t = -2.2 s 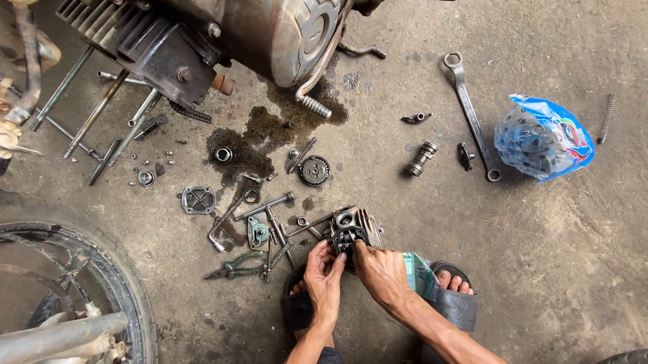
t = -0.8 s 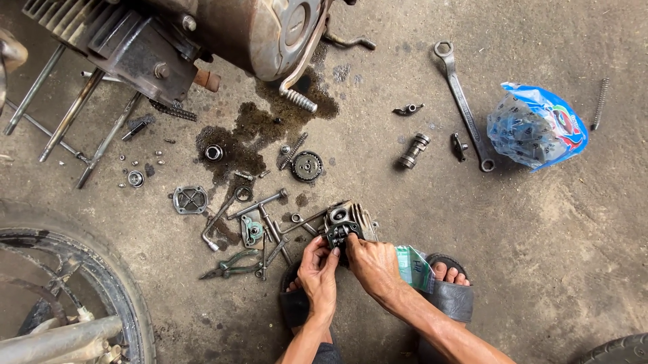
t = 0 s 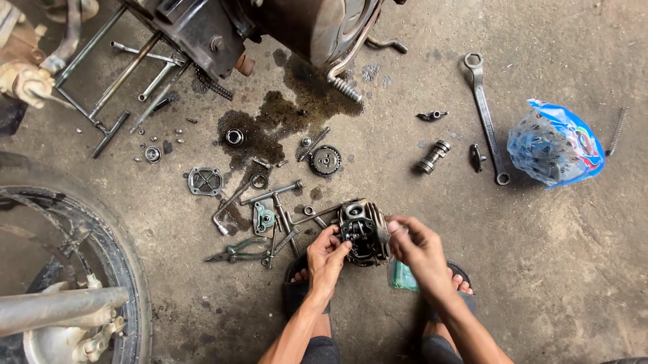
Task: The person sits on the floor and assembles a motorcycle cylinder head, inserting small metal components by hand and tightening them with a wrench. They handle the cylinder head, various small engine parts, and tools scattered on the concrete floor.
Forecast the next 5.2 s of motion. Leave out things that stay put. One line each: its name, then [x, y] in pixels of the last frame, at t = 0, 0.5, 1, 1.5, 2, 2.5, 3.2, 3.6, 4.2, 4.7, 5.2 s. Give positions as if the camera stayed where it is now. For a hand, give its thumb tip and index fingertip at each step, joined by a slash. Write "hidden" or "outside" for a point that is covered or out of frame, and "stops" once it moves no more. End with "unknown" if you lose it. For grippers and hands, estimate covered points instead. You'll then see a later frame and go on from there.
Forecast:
motorcycle cylinder head: [363, 233] [357, 228] [357, 228] [362, 227] [362, 225] [363, 226] [370, 221] [377, 222] [371, 219] [383, 222] [381, 223]
metal rocker arm: [396, 229] [380, 254] [370, 253] [362, 239] [361, 235] [359, 230] [362, 231] [362, 233] [362, 236] stops
left hand: [348, 244]/[339, 225] [375, 281]/[366, 251] [359, 255]/[365, 251] [357, 240]/[362, 235] [358, 235]/[363, 235] [348, 241]/[349, 245] [360, 244]/[354, 238] [363, 243]/[360, 235] [355, 243]/[353, 231] [352, 237]/[357, 229] [346, 246]/[352, 240]
right hand: [390, 227]/[383, 222] [385, 254]/[376, 235] [378, 258]/[375, 249] [367, 260]/[368, 248] [370, 261]/[362, 245] [369, 263]/[362, 245] [376, 260]/[372, 245] [380, 257]/[374, 242] [364, 247]/[367, 236] [400, 236]/[400, 220] [398, 241]/[397, 227]

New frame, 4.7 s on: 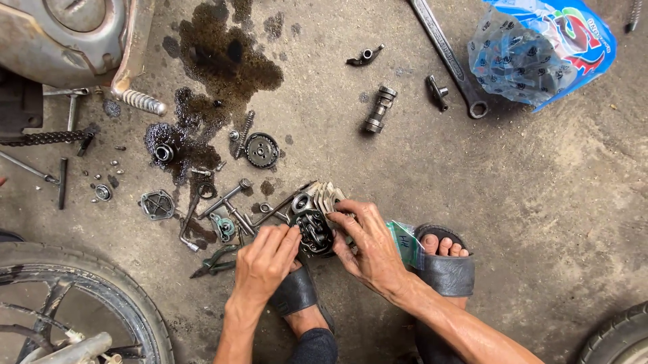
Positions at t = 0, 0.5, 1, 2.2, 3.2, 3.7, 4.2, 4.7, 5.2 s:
motorcycle cylinder head: [316, 217] [318, 217] [325, 216] [306, 222] [297, 224] stops
short steel rocker shaft pin: hidden hidden hidden hidden hidden [278, 241] [281, 250] [285, 263] [298, 254]
left hand: [296, 237]/[296, 229] [297, 244]/[304, 236] [292, 240]/[300, 224] [287, 239]/[289, 230] [293, 245]/[298, 243] [200, 269]/[184, 261] [291, 242]/[282, 245] [288, 272]/[281, 273] [321, 247]/[289, 168]
right hand: [335, 232]/[330, 213] [336, 237]/[331, 221] [309, 254]/[300, 231] [304, 264]/[296, 236] [397, 204]/[393, 198] [409, 215]/[411, 231] [377, 221]/[393, 194] [348, 250]/[341, 220] [351, 218]/[302, 169]

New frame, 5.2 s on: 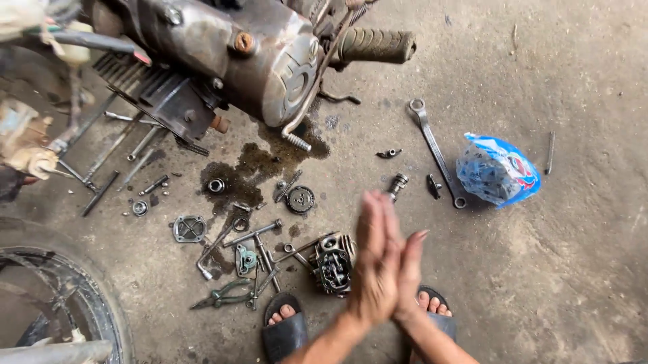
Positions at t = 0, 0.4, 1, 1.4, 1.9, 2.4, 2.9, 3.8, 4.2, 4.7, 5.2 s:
short steel rocker shaft pin: [337, 278] [353, 269] [377, 255] [375, 268] [377, 271] [351, 264] [351, 268] [317, 285] stops
left hand: [398, 244]/[374, 199] [367, 245]/[365, 203] [380, 268]/[379, 249] [361, 266]/[372, 267] [385, 290]/[375, 261] [338, 262]/[344, 262] [354, 275]/[363, 264] [312, 287]/[315, 281] [313, 285]/[316, 280] [317, 291]/[315, 278] [341, 302]/[313, 287]
right hand: [403, 240]/[363, 209] [402, 224]/[383, 189] [407, 221]/[402, 199] [387, 272]/[387, 267] [389, 263]/[380, 264] [369, 288]/[367, 264] [361, 278]/[367, 274] [338, 278]/[336, 268] [338, 268]/[327, 268] [327, 265]/[324, 264] [326, 266]/[326, 264]

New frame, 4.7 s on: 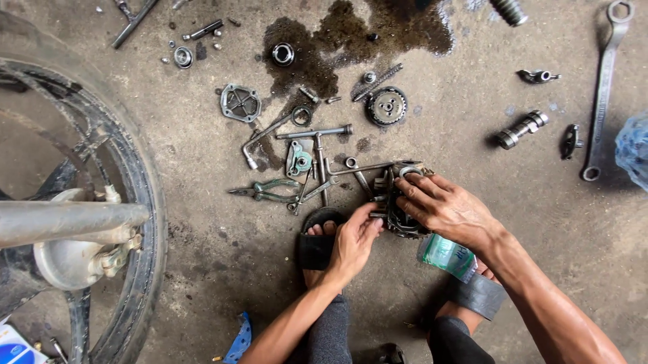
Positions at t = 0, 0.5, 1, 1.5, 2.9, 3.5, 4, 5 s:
motorcycle cylinder head: [407, 200] [412, 200] [423, 200] [417, 201] [423, 198] [422, 197] [414, 199] [420, 199]
left hand: [378, 223]/[376, 208] [403, 244]/[376, 218] [403, 238]/[381, 220] [399, 238]/[381, 223] [383, 219]/[371, 223] [382, 216]/[371, 225] [382, 218]/[379, 201] [305, 199]/[302, 197]
right hand: [409, 204]/[404, 201] [409, 205]/[408, 202] [414, 203]/[407, 201] [412, 204]/[408, 200] [418, 199]/[412, 198] [418, 200]/[410, 198] [421, 205]/[417, 203] [427, 204]/[422, 198]

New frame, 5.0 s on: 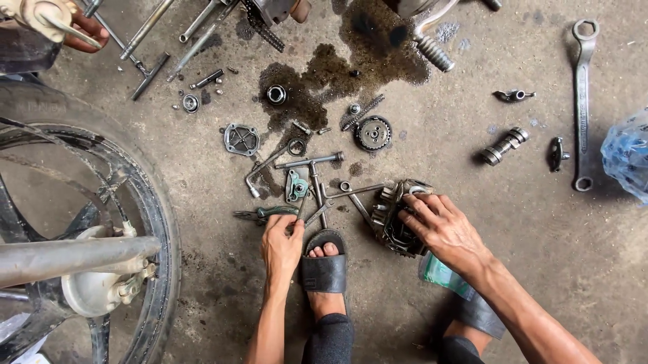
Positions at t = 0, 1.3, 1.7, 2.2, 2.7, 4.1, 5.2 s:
small silver wrench: [316, 214] [328, 208] [366, 221] [374, 223] [374, 229] [368, 222] [375, 228]
left hand: [300, 222]/[298, 220] [334, 230]/[339, 213] [359, 240]/[372, 240] [368, 240]/[379, 246] [369, 246]/[380, 251] [364, 240]/[375, 247] [371, 245]/[380, 254]
right hand: [410, 222]/[405, 216] [413, 222]/[402, 211] [413, 223]/[402, 211] [412, 220]/[409, 216] [414, 222]/[403, 212] [413, 224]/[403, 215] [397, 262]/[412, 232]

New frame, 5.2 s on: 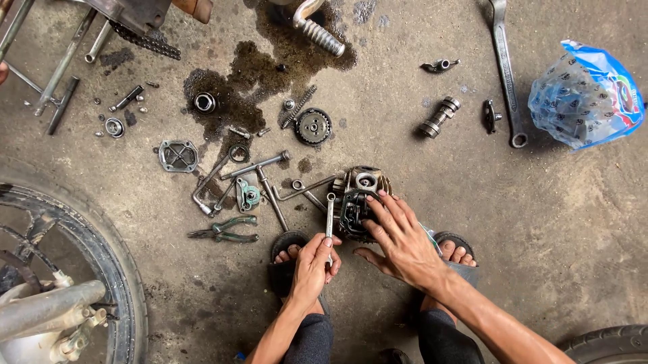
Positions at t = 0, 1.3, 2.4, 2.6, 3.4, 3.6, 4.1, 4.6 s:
small silver wrench: [330, 222] [310, 219] [248, 269] [248, 269] [248, 269] hidden hidden hidden
thin L-shaped hex key: [305, 189] [305, 189] [305, 189] [305, 189] [305, 189] [317, 183] [322, 200] [326, 223]
left hand: [330, 240]/[341, 247] [314, 235]/[326, 242] [209, 234]/[199, 214] [205, 194]/[207, 194] [214, 177]/[209, 171] [301, 197]/[297, 188] [303, 218]/[309, 200] [313, 227]/[318, 217]
right hand: [357, 252]/[365, 220] [356, 243]/[361, 220] [353, 245]/[363, 195] [353, 245]/[363, 196] [352, 243]/[367, 193] [350, 241]/[365, 193] [342, 240]/[367, 187] [354, 247]/[368, 186]

